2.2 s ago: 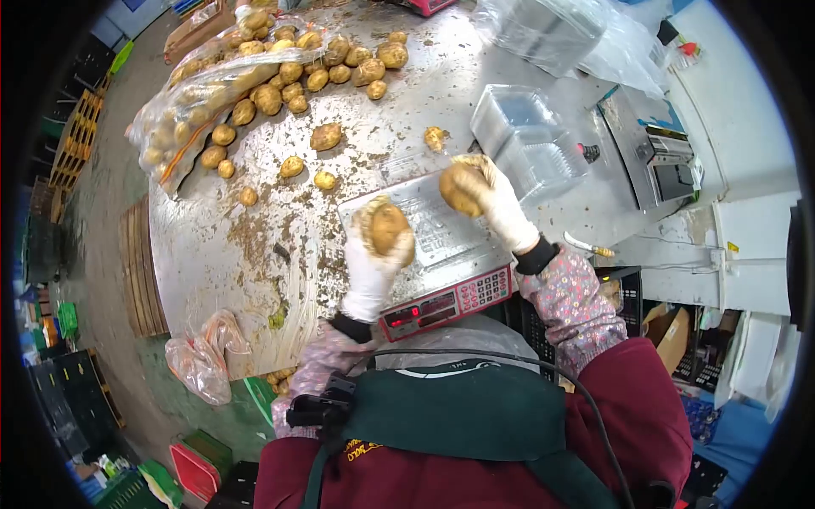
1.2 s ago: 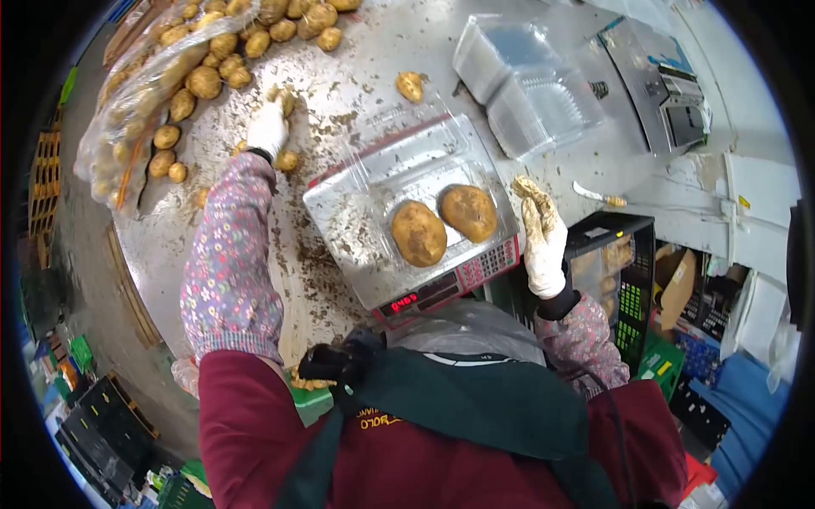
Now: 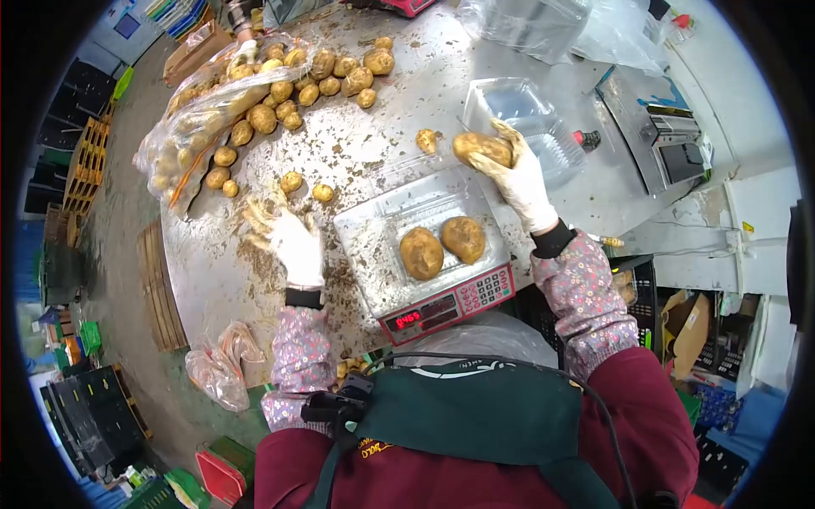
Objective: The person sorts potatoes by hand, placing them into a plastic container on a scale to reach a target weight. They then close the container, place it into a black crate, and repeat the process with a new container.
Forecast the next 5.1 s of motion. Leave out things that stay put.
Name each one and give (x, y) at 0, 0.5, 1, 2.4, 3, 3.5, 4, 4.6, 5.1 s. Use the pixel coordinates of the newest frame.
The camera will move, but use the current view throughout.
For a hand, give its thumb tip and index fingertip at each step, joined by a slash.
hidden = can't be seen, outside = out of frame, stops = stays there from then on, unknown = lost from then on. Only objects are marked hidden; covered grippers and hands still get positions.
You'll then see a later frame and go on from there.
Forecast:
large oval potato: (422, 252) (422, 252) (422, 252) (422, 252) (422, 252) (526, 254) hidden hidden hidden
large brown potato: (463, 238) (463, 238) (463, 238) (463, 238) (463, 238) (524, 309) hidden hidden hidden
oblong brown potato: (483, 150) (446, 199) (428, 216) (440, 223) (440, 223) (555, 273) hidden hidden hidden
clear plastic clamshell container: (436, 232) (436, 232) (436, 232) (439, 244) (434, 246) (529, 275) (619, 335) hidden hidden
clear plastic clamshell container: hidden hidden hidden hidden hidden (594, 170) (548, 144) (506, 193) (441, 237)
left hand: (312, 207)/(284, 200) (422, 191)/(425, 176) (404, 185)/(414, 182) (388, 227)/(389, 218) (400, 286)/(394, 278) (517, 235)/(518, 225) (544, 175)/(535, 168) (500, 268)/(501, 258) (300, 234)/(290, 216)
right hand: (471, 159)/(482, 130) (448, 225)/(469, 145) (430, 237)/(416, 172) (509, 225)/(501, 226) (493, 260)/(489, 262) (576, 279)/(562, 265) (631, 346)/(630, 339) (657, 287)/(657, 289) (435, 105)/(431, 89)

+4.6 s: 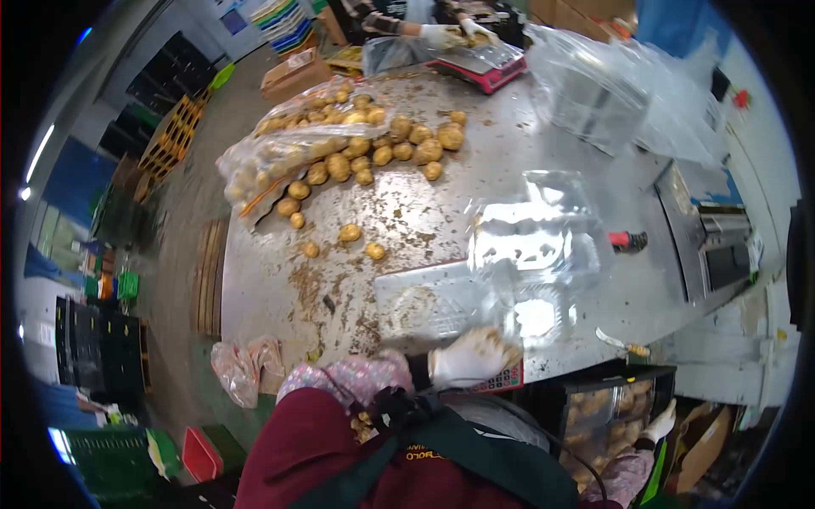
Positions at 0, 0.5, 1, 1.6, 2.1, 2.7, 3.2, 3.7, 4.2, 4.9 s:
clear plastic clamshell container: (525, 293) (466, 319) stops
round brown potato: (288, 206) (288, 206) (291, 211) (296, 217) (271, 251) (283, 298) (309, 295) (445, 333) (447, 326) (447, 326)
large golden potato: (299, 190) (299, 190) (299, 190) (299, 190) (294, 192) (302, 203) (410, 250) (484, 332) (489, 346) (489, 346)
left hand: (504, 359)/(507, 351) (341, 284)/(336, 266) (297, 184)/(283, 192) (297, 215)/(296, 213) (255, 251)/(269, 240) (265, 292)/(278, 280) (279, 284)/(310, 275) (448, 333)/(451, 313) (370, 298)/(369, 284) (302, 329)/(301, 321)
right hand: (673, 400)/(674, 402) (476, 199)/(476, 182) (330, 239)/(330, 229) (342, 229)/(344, 223) (291, 198)/(286, 184) (282, 198)/(285, 203) (372, 228)/(368, 233) (464, 349)/(468, 314) (501, 311)/(499, 301) (402, 251)/(412, 243)

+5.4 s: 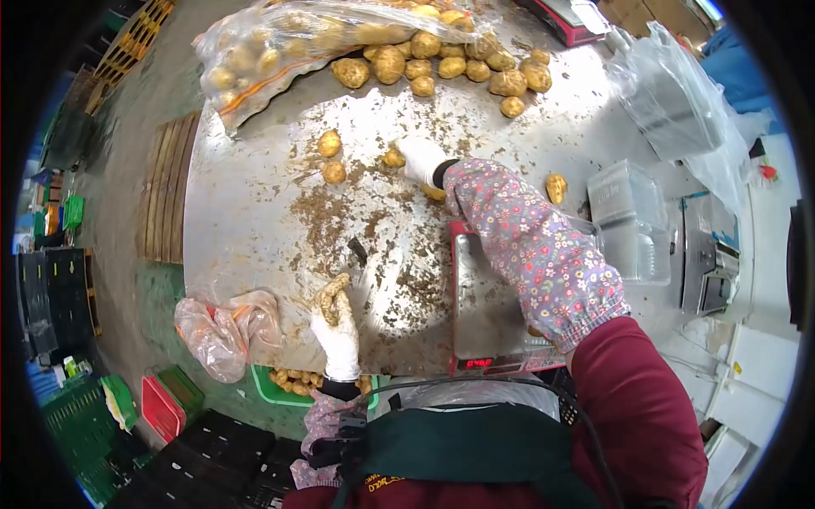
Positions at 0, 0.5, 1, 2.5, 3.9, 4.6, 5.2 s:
clear plastic clamshell container: (555, 304) (555, 304) (555, 304) (555, 304) (547, 309) (607, 371) (583, 432)
round brown potato: (544, 312) (544, 312) (544, 312) (544, 312) (544, 312) (624, 358) hidden
large golden potato: (537, 331) (537, 331) (537, 331) (537, 331) (537, 331) (581, 378) hidden
small oblong yellow potato: (395, 158) (434, 210) (506, 263) (589, 312) (586, 308) (615, 401) hidden
left hand: (339, 295)/(339, 282) (387, 232)/(384, 211) (473, 261)/(476, 265) (391, 275)/(376, 248) (516, 350)/(513, 348) (647, 340)/(646, 323) (653, 276)/(648, 267)
right hand: (399, 165)/(398, 156) (450, 180)/(418, 197) (534, 243)/(499, 259) (594, 329)/(606, 298) (589, 357)/(589, 351) (629, 398)/(627, 386) (595, 449)/(594, 443)

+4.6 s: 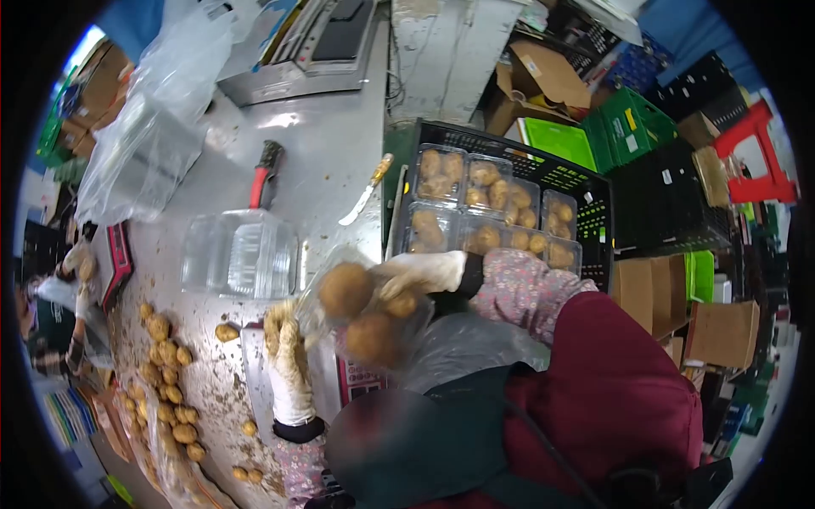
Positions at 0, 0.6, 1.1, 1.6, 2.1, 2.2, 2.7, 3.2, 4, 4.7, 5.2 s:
clear plastic clamshell container: (363, 312) (522, 208) hidden hidden hidden hidden hidden hidden hidden hidden hidden
clear plastic clamshell container: (242, 255) (243, 256) (278, 380) (280, 399) stops
very large brown potato: (158, 327) (158, 327) (158, 327) (158, 327) (159, 332) (167, 347) (201, 439) (253, 488) (271, 496) (277, 436) (300, 403)
oblong muddy potato: (167, 354) (167, 354) (167, 354) (167, 354) (167, 354) (184, 369) (200, 401) stops
small golden potato: (183, 356) (183, 356) (183, 356) (183, 356) (183, 356) (194, 358) (249, 399) stops
left hand: (281, 333)/(275, 312) (248, 266)/(244, 267) (297, 398)/(285, 397) (295, 471)/(281, 469) (306, 483)/(299, 481) (298, 476)/(290, 474) (230, 473)/(227, 455) (253, 508)/(241, 493) (269, 506)/outside (278, 508)/(286, 497) (297, 503)/(300, 492)
right hand: (388, 295)/(373, 296) (544, 201)/(537, 198) (432, 127)/(429, 118) (161, 338)/(154, 326) (162, 349)/(151, 324) (172, 363)/(156, 338) (208, 455)/(186, 441) (211, 467)/(218, 452) (258, 506)/(261, 501) (257, 452)/(254, 442) (283, 414)/(268, 400)

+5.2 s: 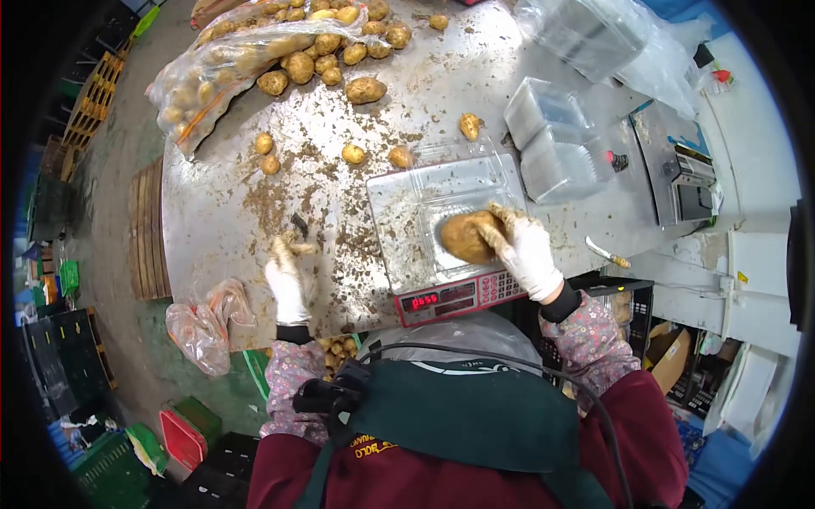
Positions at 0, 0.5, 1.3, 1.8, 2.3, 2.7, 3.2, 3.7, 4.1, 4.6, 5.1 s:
small yellow potato: (264, 144) (264, 144) (264, 143) (292, 150) (256, 170) (266, 165) (281, 171) (274, 211) (268, 216) (289, 222) (332, 181)
small round brown potato: (270, 165) (270, 165) hidden hidden (267, 195) (280, 196) (293, 205) (293, 224) (295, 234) (307, 246) (335, 223)
left hand: (286, 239)/(299, 239) (268, 228)/(257, 217) (272, 146)/(248, 145) (295, 150)/(282, 151) (234, 178)/(253, 158) (245, 175)/(270, 149) (268, 195)/(293, 166) (258, 228)/(270, 203) (251, 226)/(276, 210) (257, 225)/(276, 210) (308, 175)/(331, 159)
right hand: (489, 229)/(496, 207) (477, 168)/(468, 144) (481, 150)/(482, 129) (473, 141)/(468, 126) (448, 149)/(441, 134) (471, 172)/(462, 154) (279, 209)/(307, 182) (268, 236)/(288, 221) (287, 192)/(290, 189) (287, 186)/(290, 186) (440, 120)/(448, 100)

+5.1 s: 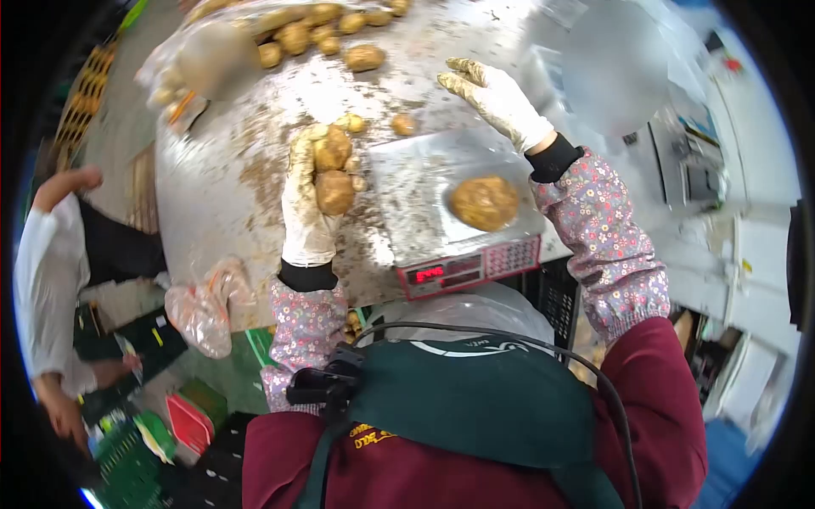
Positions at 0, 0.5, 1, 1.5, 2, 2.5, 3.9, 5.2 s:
small yellow potato: (331, 148) (518, 170) (517, 174) (513, 182) stops
small round brown potato: (335, 192) (387, 176) (428, 166) (443, 194) (459, 226) (458, 227) stops
left hand: (306, 142)/(330, 124) (525, 178)/(530, 150) (449, 166)/(438, 150) (475, 254)/(439, 196) (334, 236)/(317, 215) (465, 247)/(475, 226) (454, 175)/(440, 157) (436, 238)/(425, 220)
right hand: (445, 85)/(453, 65) (563, 140)/(556, 130) (517, 181)/(520, 155) (528, 176)/(531, 151) (540, 204)/(548, 174) (502, 218)/(526, 170) (553, 206)/(534, 210) (537, 234)/(533, 222)

